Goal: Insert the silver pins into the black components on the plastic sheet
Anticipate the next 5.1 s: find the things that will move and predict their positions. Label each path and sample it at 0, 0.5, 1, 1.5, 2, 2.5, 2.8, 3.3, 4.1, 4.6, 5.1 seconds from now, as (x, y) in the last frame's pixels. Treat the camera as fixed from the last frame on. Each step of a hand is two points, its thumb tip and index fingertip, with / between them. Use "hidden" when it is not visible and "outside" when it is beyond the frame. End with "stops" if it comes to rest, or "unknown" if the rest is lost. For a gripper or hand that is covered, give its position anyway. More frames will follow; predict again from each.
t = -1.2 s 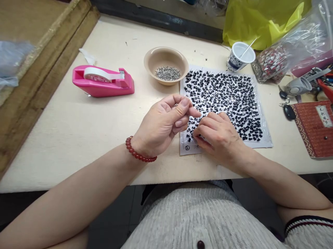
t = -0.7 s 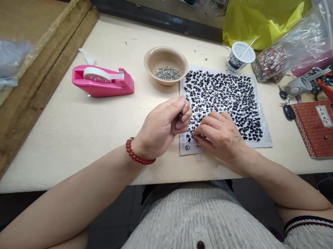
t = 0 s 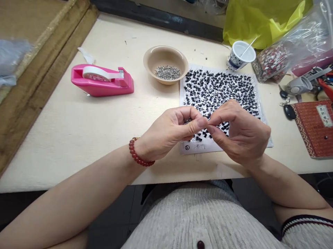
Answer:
handful of silver pins: (187, 121) (173, 104) (171, 104) (170, 105) (180, 117) (189, 130) (189, 128) hidden hidden hidden hidden
single silver pin: hidden hidden hidden hidden (207, 121) (208, 122) (209, 123) (210, 124) (199, 138) stops
left hand: (213, 116)/(204, 129) (170, 87)/(177, 91) (181, 93)/(191, 93) (189, 95)/(189, 102) (215, 117)/(199, 128) (219, 145)/(202, 147) (219, 141)/(202, 142) (204, 109)/(204, 122) (199, 106)/(205, 111) (200, 98)/(193, 122) (199, 98)/(194, 121)
right hand: (209, 127)/(210, 128) (195, 135)/(196, 139) (196, 133)/(197, 139) (194, 133)/(195, 138) (205, 128)/(202, 125) (206, 137)/(201, 138) (207, 131)/(205, 135) (210, 125)/(213, 130) (202, 135)/(202, 139) stops

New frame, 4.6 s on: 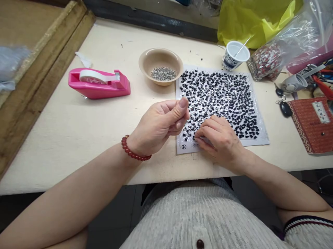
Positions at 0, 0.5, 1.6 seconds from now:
left hand: (192, 97)/(186, 121) (191, 97)/(188, 120) (192, 103)/(194, 106)

